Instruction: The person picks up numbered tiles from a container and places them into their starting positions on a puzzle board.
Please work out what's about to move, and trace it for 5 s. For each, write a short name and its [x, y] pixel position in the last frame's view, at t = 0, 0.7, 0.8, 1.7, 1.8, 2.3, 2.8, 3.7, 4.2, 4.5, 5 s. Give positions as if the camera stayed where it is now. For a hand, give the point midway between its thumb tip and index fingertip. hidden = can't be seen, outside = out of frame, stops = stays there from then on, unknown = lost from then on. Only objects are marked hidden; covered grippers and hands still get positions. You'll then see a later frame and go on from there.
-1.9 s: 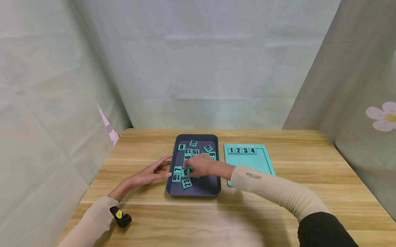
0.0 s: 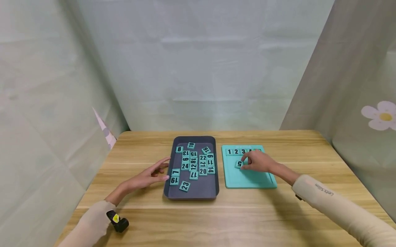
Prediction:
teal number 5 tile: [239, 164] [242, 164] [242, 165] [244, 166] [244, 166] [248, 164] [259, 156] [258, 152] stops
right hand: [235, 166] [235, 167] [236, 167] [238, 167] [238, 167] [244, 165] [254, 157] [254, 154] [255, 153] [254, 153] [240, 147]

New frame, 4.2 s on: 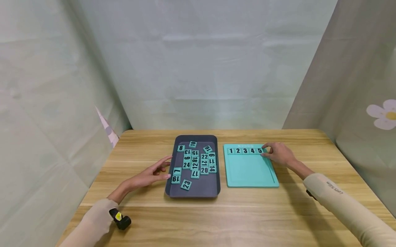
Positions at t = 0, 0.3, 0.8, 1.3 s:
right hand: [256, 153] [256, 152] [242, 146] [214, 150]

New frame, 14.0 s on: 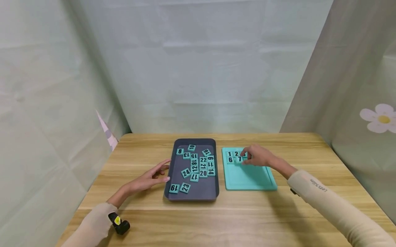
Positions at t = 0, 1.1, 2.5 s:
right hand: [235, 161] [235, 162] [210, 150]

